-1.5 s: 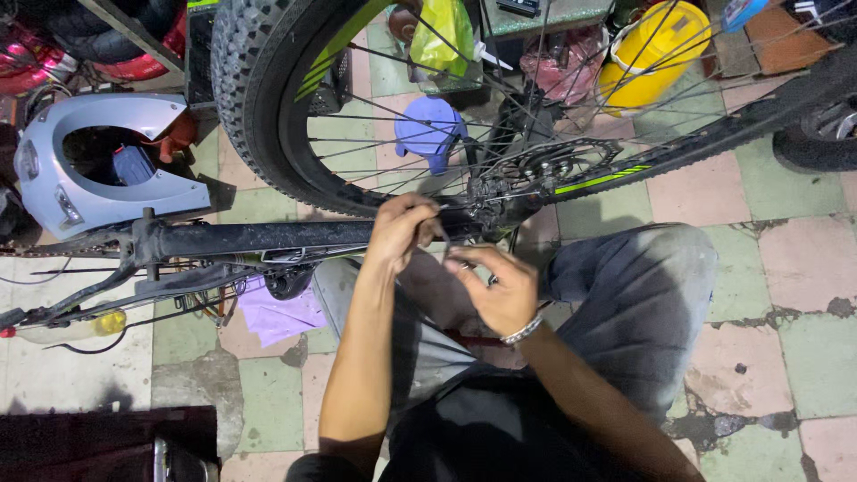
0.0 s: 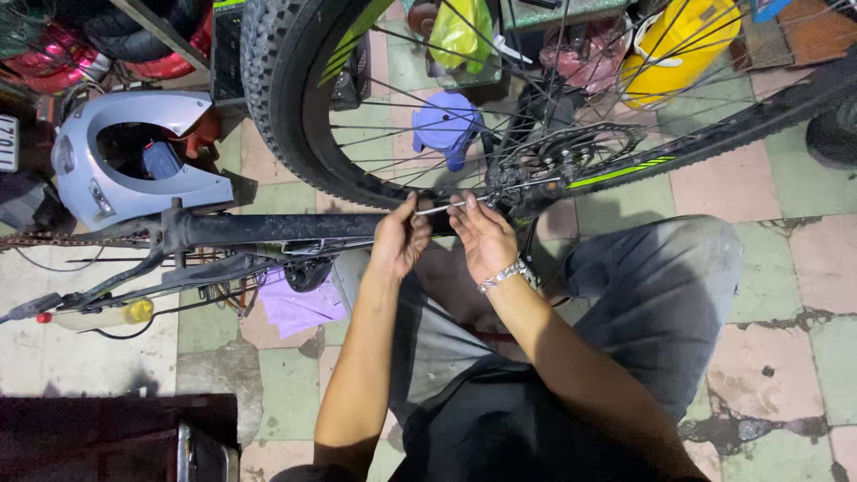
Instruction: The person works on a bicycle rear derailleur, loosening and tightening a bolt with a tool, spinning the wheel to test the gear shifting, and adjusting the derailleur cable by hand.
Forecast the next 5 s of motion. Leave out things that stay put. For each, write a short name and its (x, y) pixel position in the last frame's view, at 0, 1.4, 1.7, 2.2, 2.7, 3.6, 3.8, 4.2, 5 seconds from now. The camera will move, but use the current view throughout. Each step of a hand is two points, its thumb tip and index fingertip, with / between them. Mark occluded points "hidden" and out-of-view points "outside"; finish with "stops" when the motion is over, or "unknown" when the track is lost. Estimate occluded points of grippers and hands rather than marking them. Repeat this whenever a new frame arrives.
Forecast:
silver hex key: (453, 206) (458, 200) (457, 200) (453, 202) (448, 202) (430, 219) (436, 238) (441, 267) (463, 264)
bicycle wheel with knobby tire: (552, 134) (552, 134) (552, 134) (552, 134) (552, 134) (579, 116) (560, 116) outside outside
left hand: (414, 192)/(421, 206) (423, 190)/(421, 201) (415, 197)/(424, 218) (423, 210)/(417, 205) (415, 192)/(421, 221) (399, 214)/(407, 213) (412, 230)/(421, 231) (420, 250)/(428, 250) (444, 246)/(452, 250)
right hand: (473, 200)/(464, 193) (476, 192)/(468, 195) (476, 193)/(468, 193) (474, 191)/(468, 194) (476, 190)/(471, 190) (754, 106)/(800, 12) (750, 77)/outside (539, 268)/(546, 242) (512, 285)/(508, 270)

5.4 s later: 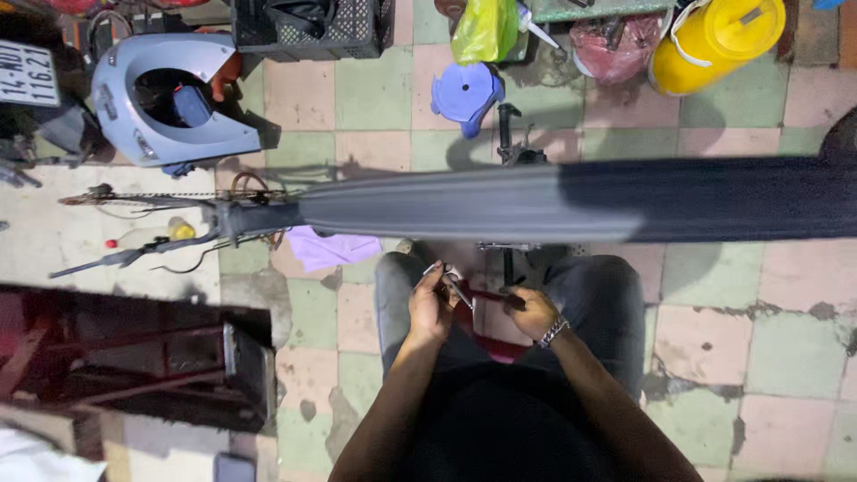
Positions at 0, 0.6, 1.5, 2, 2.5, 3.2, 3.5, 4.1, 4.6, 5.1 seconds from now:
silver hex key: (454, 287) (445, 295) (432, 290) (428, 290) (436, 226) (446, 137) (510, 115) (491, 134) (483, 131) hidden
left hand: (436, 264)/(443, 269) (423, 263)/(430, 268) (409, 252)/(416, 255) (407, 258)/(412, 260) (359, 319)/(368, 289) (437, 108)/(439, 106) (503, 90)/(490, 98) (497, 133)/(501, 130) (487, 119)/(495, 116) (500, 140)/(501, 136)
right hand: (503, 303)/(504, 292) (498, 284)/(497, 275) (488, 234)/(480, 237) (498, 224)/(482, 228) (498, 257)/(480, 265) (482, 252)/(492, 244) (480, 256)/(493, 241) (479, 258)/(490, 243) (481, 245)/(488, 246) (485, 248)/(487, 241)

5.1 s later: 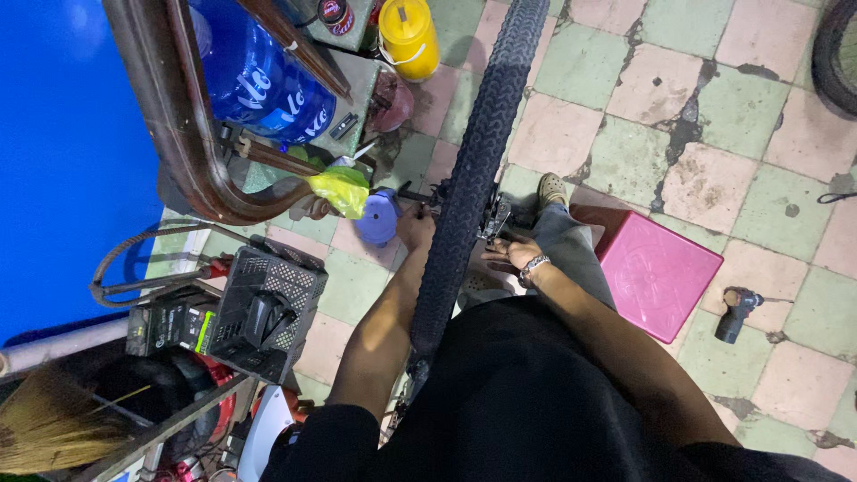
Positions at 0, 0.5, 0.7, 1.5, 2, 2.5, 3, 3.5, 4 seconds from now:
left hand: (425, 204)/(423, 202) (431, 196)/(427, 204) (431, 188)/(431, 198) (431, 190)/(426, 201) (429, 190)/(432, 213) (430, 200)/(424, 213) (425, 207)/(434, 206) stops

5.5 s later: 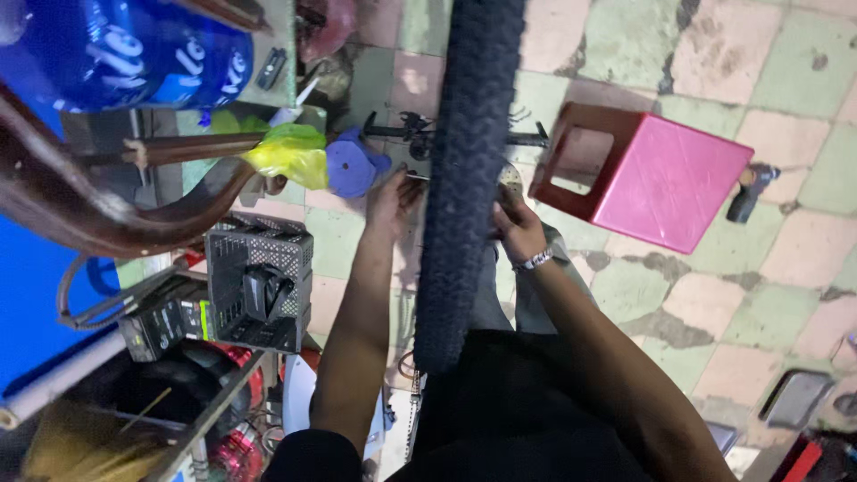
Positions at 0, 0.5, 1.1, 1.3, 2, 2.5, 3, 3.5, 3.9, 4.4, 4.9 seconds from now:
silver hex key: (416, 177) (411, 173) (405, 168) (402, 167) hidden hidden hidden (379, 197) (387, 199) (391, 232) (392, 232)
left hand: (400, 169)/(408, 176) (399, 169)/(411, 175) (403, 170)/(411, 166) (406, 171)/(411, 161) (400, 156)/(404, 166) (398, 161)/(405, 161) (363, 152)/(369, 158) (389, 191)/(398, 192) (398, 196)/(405, 201) (397, 203)/(407, 205) (397, 204)/(406, 205)

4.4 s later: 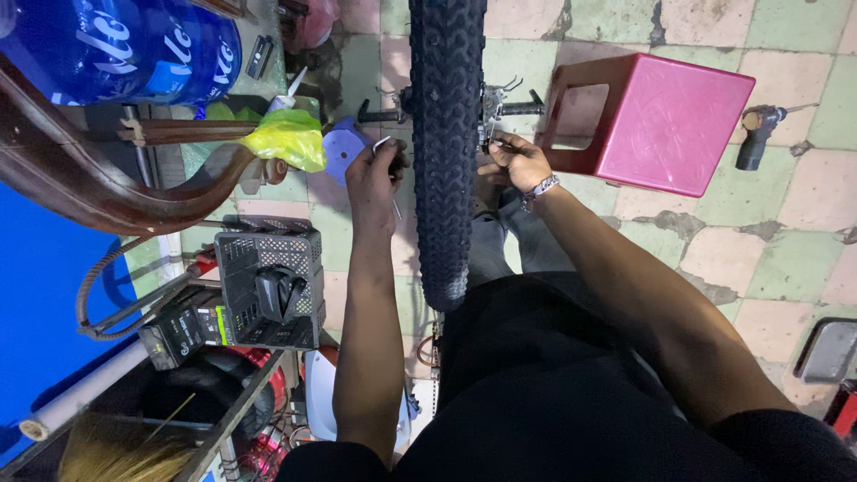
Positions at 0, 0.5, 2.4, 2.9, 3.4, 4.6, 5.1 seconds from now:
silver hex key: (388, 177) (389, 178) hidden (387, 144) hidden hidden hidden
left hand: (391, 144)/(401, 147) (391, 147)/(400, 148) (373, 129)/(374, 132) (376, 135)/(378, 137) (395, 129)/(393, 130) (395, 132)/(394, 126) (365, 253)/(372, 262)
right hand: (494, 147)/(493, 137) (495, 145)/(495, 130) (515, 130)/(503, 133) (494, 147)/(493, 129) (495, 148)/(499, 132) (497, 145)/(498, 131) (531, 194)/(543, 195)

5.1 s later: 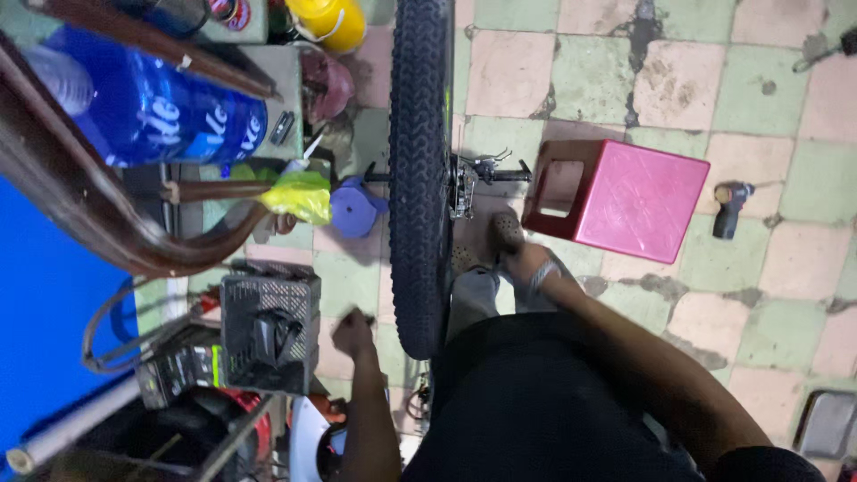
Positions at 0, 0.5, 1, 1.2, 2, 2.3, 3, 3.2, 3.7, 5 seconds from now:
silver hex key: hidden hidden (476, 228) (475, 226) (473, 223) (474, 222) (483, 212) (486, 216) (483, 251) (480, 244)
left hand: (354, 302)/(360, 311) (467, 314)/(463, 316) (475, 234)/(470, 229) (476, 233)/(472, 227) (478, 227)/(473, 232) (479, 227)/(474, 236) (470, 230)/(484, 222) (464, 236)/(475, 231) (491, 280)/(489, 276) (481, 247)/(477, 256)
right hand: (505, 257)/(516, 257) (504, 312)/(487, 292) (488, 218)/(480, 215) (472, 201)/(469, 205) (470, 207)/(470, 207) (471, 207)/(470, 206) (487, 209)/(480, 209) (506, 217)/(494, 213) (478, 242)/(475, 245) (469, 223)/(479, 234)

